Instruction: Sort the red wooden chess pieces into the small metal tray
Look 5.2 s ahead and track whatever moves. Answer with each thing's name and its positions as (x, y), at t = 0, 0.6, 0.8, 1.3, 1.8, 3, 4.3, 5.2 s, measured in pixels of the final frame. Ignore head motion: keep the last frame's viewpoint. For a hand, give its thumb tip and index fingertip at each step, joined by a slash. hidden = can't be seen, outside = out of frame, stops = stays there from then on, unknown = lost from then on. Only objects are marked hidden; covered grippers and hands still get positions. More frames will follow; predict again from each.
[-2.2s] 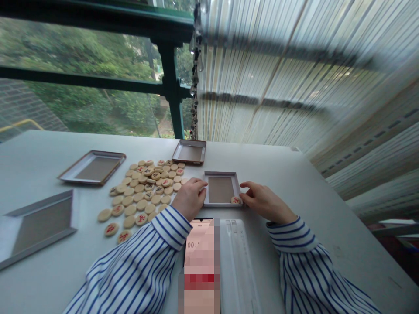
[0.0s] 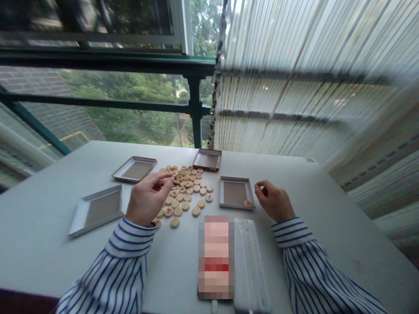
round wooden chess piece with red character: (157, 223) (157, 223) (157, 223) (157, 223) (157, 223) (158, 215) (195, 191) (220, 182)
left hand: (173, 180)/(173, 175) (143, 203)/(146, 200) (147, 212)/(148, 208) (155, 226)/(155, 218) (159, 227)/(157, 218) (160, 219)/(157, 212) (197, 196)/(195, 189) (222, 186)/(221, 179)
right hand: (257, 187)/(256, 187) (233, 188)/(231, 189) (219, 193)/(217, 192) (187, 206)/(186, 206) (173, 218)/(174, 218) (190, 206)/(187, 204) (231, 195)/(227, 194) (239, 193)/(234, 191)

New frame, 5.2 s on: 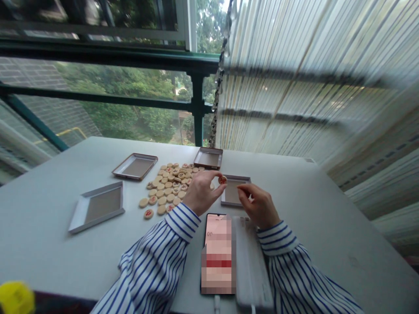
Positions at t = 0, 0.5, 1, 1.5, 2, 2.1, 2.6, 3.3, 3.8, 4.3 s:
round wooden chess piece with red character: (223, 180) (227, 186) (232, 190) (234, 191) (233, 190) (234, 190) (237, 188) (244, 194) (240, 198) (240, 200)
left hand: (224, 185)/(223, 177) (229, 192)/(227, 184) (235, 197)/(233, 188) (230, 191)/(232, 189) (230, 190)/(231, 188) (230, 190)/(232, 189) (226, 191)/(228, 189) (229, 201)/(229, 197) (228, 201)/(228, 201) (229, 201)/(227, 202)
right hand: (241, 192)/(236, 189) (244, 191)/(240, 188) (237, 192)/(233, 190) (238, 191)/(233, 189) (234, 197)/(232, 187) (234, 197)/(232, 187) (238, 195)/(234, 189) (243, 195)/(242, 197) (241, 200)/(240, 201) (242, 201)/(238, 200)

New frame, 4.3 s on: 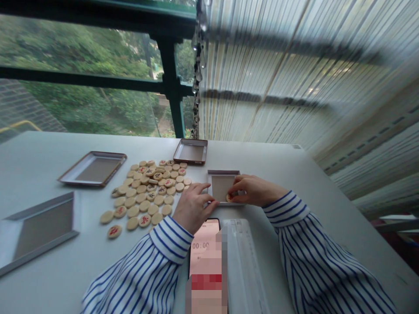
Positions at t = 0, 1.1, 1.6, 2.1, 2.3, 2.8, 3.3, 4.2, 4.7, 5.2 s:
right hand: (232, 199)/(227, 199) (234, 198)/(228, 201) (234, 197)/(228, 200) (243, 194)/(238, 196) (243, 196)/(240, 200) (244, 195)/(239, 199) (244, 195)/(240, 199) (244, 187)/(241, 189) (244, 175)/(239, 175) (244, 170)/(239, 168)

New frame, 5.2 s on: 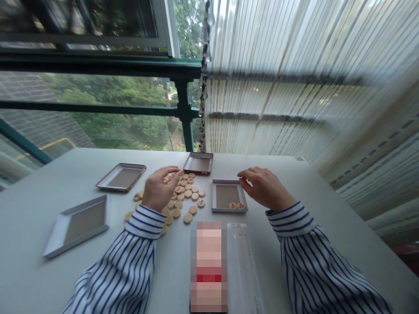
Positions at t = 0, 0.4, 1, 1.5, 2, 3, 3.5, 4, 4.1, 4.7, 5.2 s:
round wooden chess piece with red character: (158, 221) (158, 221) (158, 221) (158, 221) (160, 220) (155, 213) (165, 210) (185, 206) (189, 205) (209, 195) (218, 183)
left hand: (180, 174)/(180, 172) (165, 178)/(165, 174) (157, 182)/(159, 180) (155, 218)/(158, 210) (158, 223)/(161, 216) (155, 217)/(157, 211) (165, 213)/(166, 205) (185, 211)/(185, 204) (191, 210)/(190, 202) (209, 201)/(208, 193) (218, 189)/(218, 181)
right hand: (243, 180)/(238, 178) (233, 181)/(230, 181) (205, 191)/(203, 190) (178, 209)/(179, 208) (174, 216)/(177, 214) (182, 216)/(181, 211) (192, 211)/(188, 207) (208, 201)/(203, 194) (212, 198)/(206, 191) (226, 188)/(222, 184) (231, 185)/(229, 187)

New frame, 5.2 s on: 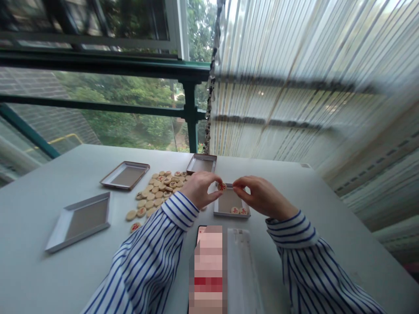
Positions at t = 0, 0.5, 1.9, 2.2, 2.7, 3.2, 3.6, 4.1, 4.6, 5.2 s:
round wooden chess piece with red character: (222, 187) (227, 184) (226, 187) (226, 188) (229, 195) (227, 203) (226, 206) stops
left hand: (222, 192)/(222, 184) (224, 190)/(225, 184) (223, 188)/(225, 185) (224, 189)/(226, 187) (216, 191)/(217, 189) (216, 197)/(219, 191) stops
right hand: (235, 189)/(233, 191) (233, 185)/(229, 186) (226, 193)/(224, 188) (226, 194)/(224, 190) (229, 200)/(228, 198) (227, 205)/(229, 206) (226, 207)/(228, 208) (230, 203)/(231, 208) (229, 205)/(228, 208) (229, 208)/(228, 210)

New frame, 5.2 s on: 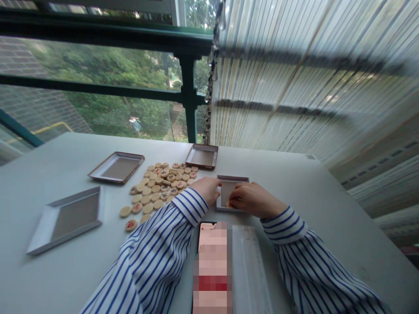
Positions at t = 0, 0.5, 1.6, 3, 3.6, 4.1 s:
left hand: (218, 194)/(222, 187) (218, 193)/(222, 187) (175, 166)/(176, 163) (127, 177)/(132, 173) (144, 190)/(148, 187) (142, 189)/(146, 187)
right hand: (232, 202)/(231, 204) (232, 202)/(232, 205) (234, 187)/(231, 188) (166, 181)/(172, 183) (168, 179)/(173, 180) (154, 176)/(162, 179)

